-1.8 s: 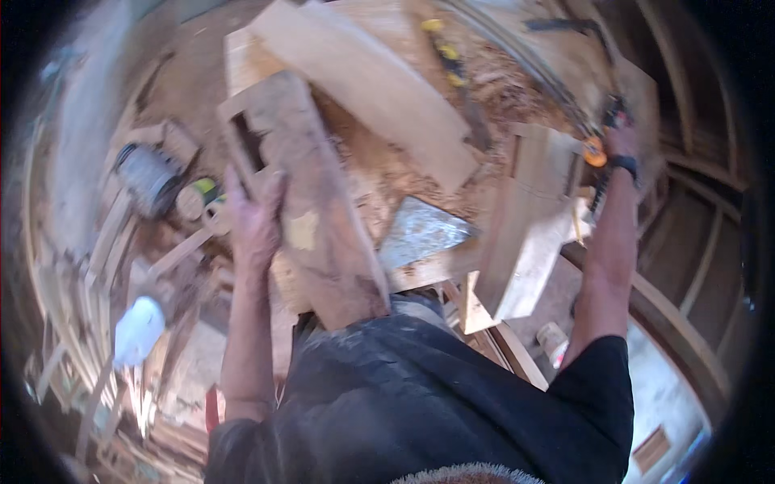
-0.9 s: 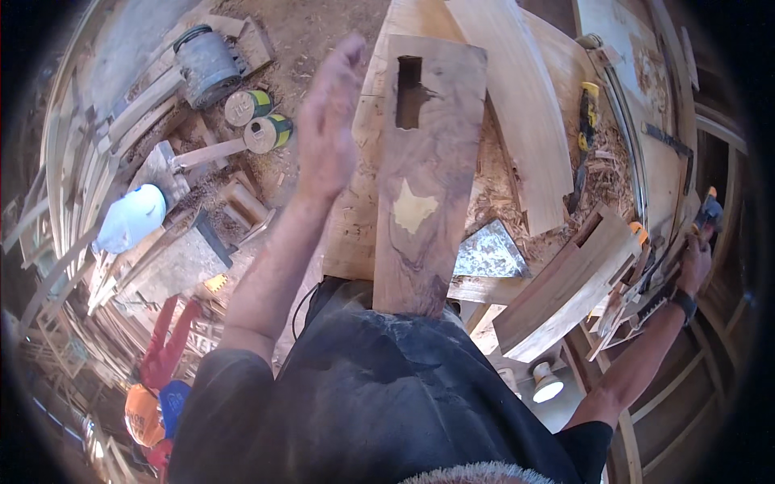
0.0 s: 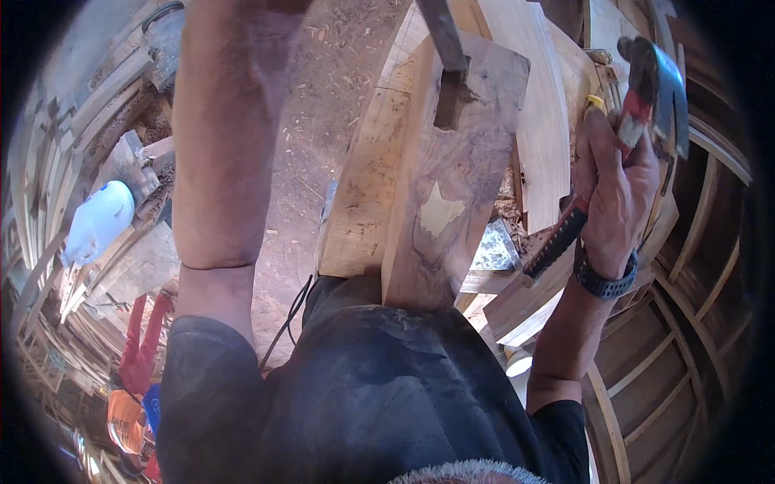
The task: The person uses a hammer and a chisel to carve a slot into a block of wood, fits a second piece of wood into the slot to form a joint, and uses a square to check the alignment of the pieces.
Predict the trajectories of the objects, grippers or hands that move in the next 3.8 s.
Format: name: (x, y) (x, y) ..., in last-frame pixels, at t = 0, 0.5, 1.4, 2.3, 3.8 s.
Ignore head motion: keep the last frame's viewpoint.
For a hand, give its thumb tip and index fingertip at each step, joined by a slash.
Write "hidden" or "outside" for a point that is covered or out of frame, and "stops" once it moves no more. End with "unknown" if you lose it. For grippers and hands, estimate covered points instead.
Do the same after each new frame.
claw hammer with red and black handle: (605, 169) (634, 211) (697, 267) (734, 251) (551, 101)
chisel with yellow and black handle: hidden hidden outside outside (511, 183)
right hand: (593, 112)/(597, 109) (673, 181)/(643, 150) (738, 218)/(713, 150) (694, 127)/(686, 80) (516, 45)/(525, 53)

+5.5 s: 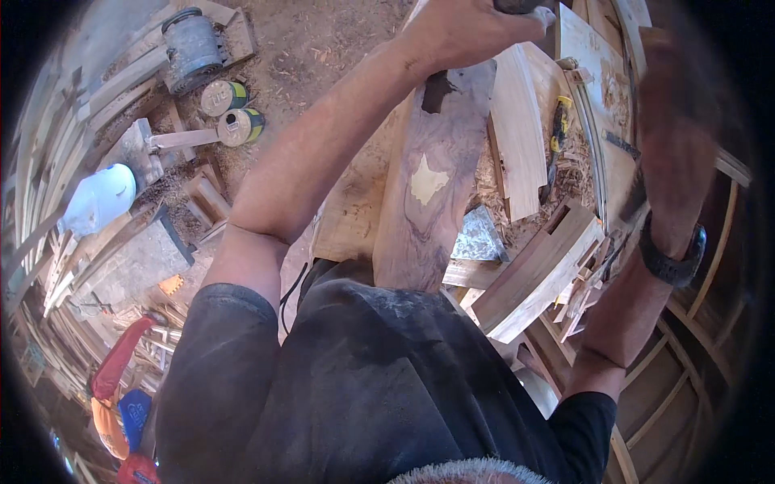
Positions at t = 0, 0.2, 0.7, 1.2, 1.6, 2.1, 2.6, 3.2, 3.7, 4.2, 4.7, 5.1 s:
claw hammer with red and black handle: (666, 109) (683, 133) (644, 147) (660, 143) (647, 160) (595, 196) (594, 187) (656, 164) (680, 195) (652, 152) (621, 202) (630, 203)
chisel with yellow and black handle: (509, 10) (514, 14) (498, 20) (512, 18) (428, 38) (450, 16) (433, 9) (500, 20) (524, 73) (491, 14) hidden hidden
left hand: (544, 18)/(520, 17) (546, 32)/(527, 27) (532, 50)/(523, 43) (542, 32)/(524, 30) (502, 15)/outside outside outside (552, 48)/(546, 27) (539, 111)/(531, 89) (533, 24)/(519, 22) outside/(498, 8) outside/(548, 5)
right hand: (666, 70)/(674, 76) (653, 72)/(646, 35) (629, 101)/(625, 69) (661, 80)/(664, 50) (644, 119)/(628, 111) (592, 185)/(580, 163) (600, 162)/(581, 171) (655, 126)/(638, 119) (698, 160)/(678, 167) (644, 131)/(634, 115) (639, 174)/(604, 180) (655, 179)/(628, 204)

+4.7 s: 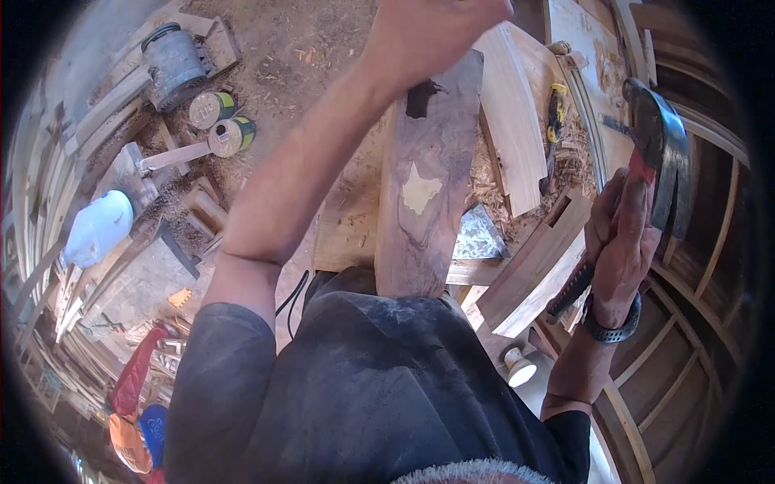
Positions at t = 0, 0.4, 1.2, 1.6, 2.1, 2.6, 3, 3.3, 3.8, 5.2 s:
claw hammer with red and black handle: (624, 206) (634, 211) (610, 107) (650, 164) (677, 197) (681, 185) (702, 199) (662, 163) (686, 184) (687, 145)
chisel with yellow and black handle: hidden hidden (471, 19) (496, 70) (456, 52) outside (502, 9) (489, 29) hidden (498, 1)
left hand: outside/(481, 0) outside (519, 44)/(495, 10) (525, 99)/(519, 58) (483, 103)/(487, 76) (541, 12)/(529, 3) (533, 38)/(524, 14) (525, 70)/(520, 53) (529, 12)/(523, 7) (524, 15)/(508, 12)
right hand: (643, 177)/(605, 181) (660, 181)/(631, 207) (625, 126)/(623, 106) (632, 152)/(643, 139) (690, 167)/(657, 144) (703, 153)/(673, 175) unknown

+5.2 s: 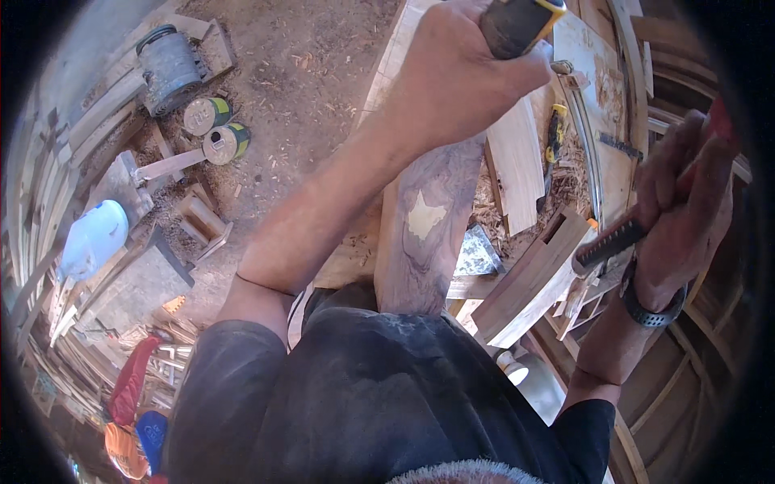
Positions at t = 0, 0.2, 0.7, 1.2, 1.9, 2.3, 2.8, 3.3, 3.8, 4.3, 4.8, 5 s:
thick wooden block with a slot and pale patch: (426, 203) (426, 203) (426, 203) (426, 203) (426, 203) (426, 203) (426, 203) (426, 203) (426, 203) (423, 188) (363, 188) (341, 190)
claw hammer with red and black handle: (684, 184) (628, 113) (687, 200) (720, 257) (658, 200) (623, 209) (570, 191) (561, 188) stops
chisel with yellow and black handle: (511, 31) (490, 39) (468, 42) (498, 58) (448, 100) (509, 221) (457, 56) (540, 93) (597, 159) (596, 185) stops
left hand: (537, 49)/(520, 43) (520, 84)/(513, 56) (526, 82)/(513, 70) (531, 81)/(518, 60) (490, 141)/(469, 120) (498, 202)/(501, 173) unknown
right hand: (697, 130)/(657, 126) (612, 113)/(604, 95) (683, 190)/(665, 146) unknown

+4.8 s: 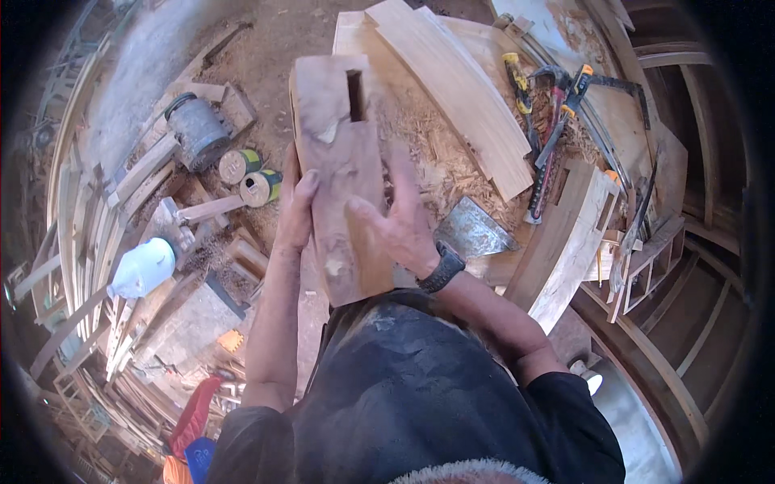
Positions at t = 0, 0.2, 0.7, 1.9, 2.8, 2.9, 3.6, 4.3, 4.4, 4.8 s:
thick wooden block with a slot and pale patch: (341, 179) (320, 182) (345, 176) (382, 181) (394, 212) stops
curved light wooden plank with tenon ends: (463, 97) (463, 97) (460, 77) (540, 34) (508, 45) (506, 48) (368, 30) (367, 48) (453, 55) (518, 86)
left hand: (313, 169)/(308, 144) (285, 180)/(322, 160) (290, 171)/(318, 140) (383, 189)/(365, 153) (436, 140)/(410, 62) (436, 134)/(411, 62) (324, 103)/(406, 152) (346, 105)/(418, 142) (392, 90)/(423, 99) (353, 71)/(379, 81)
right hand: (352, 200)/(378, 140) (319, 231)/(344, 155) (451, 111)/(488, 69) (564, 35)/outside (540, 64)/outside (538, 65)/outside (418, 20)/outside (428, 7)/outside outside outside

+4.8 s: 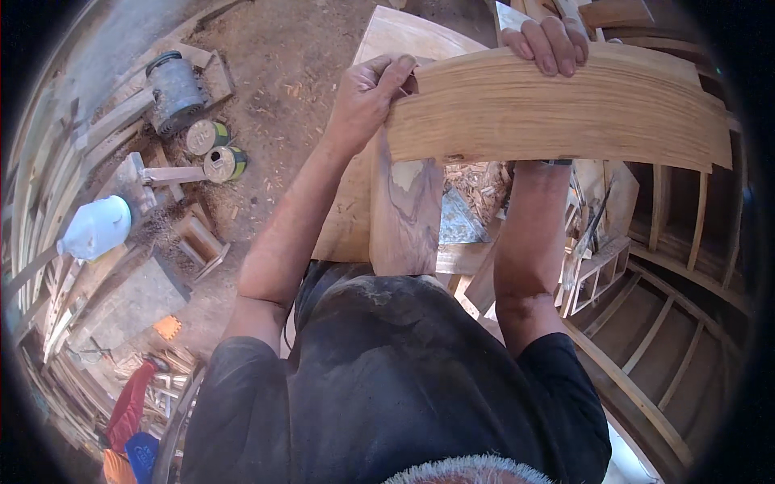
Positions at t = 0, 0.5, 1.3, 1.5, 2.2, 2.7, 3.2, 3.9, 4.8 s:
thick wooden block with a slot and pale patch: (407, 175) (407, 175) (402, 162) (401, 163) (404, 162) (395, 157) (400, 163) (408, 159) (421, 151)
curved light wooden plank with tenon ends: (557, 106) (569, 94) (538, 66) (538, 60) (563, 46) (527, 56) (522, 55) (497, 60) (534, 81)
left hand: (413, 59)/(422, 74) (374, 88)/(372, 77) (404, 114)/(392, 89) (405, 114)/(392, 90) (407, 120)/(388, 96) (392, 111)/(392, 89) (425, 125)/(393, 96) (427, 151)/(396, 104) (438, 151)/(410, 105)
right hand: (604, 35)/(587, 61) (597, 30)/(592, 59) (562, 3)/(552, 26) outside/(544, 15) outside/(531, 13) outside/(494, 14) outside/(500, 14) outside/(495, 9) (547, 10)/(545, 39)

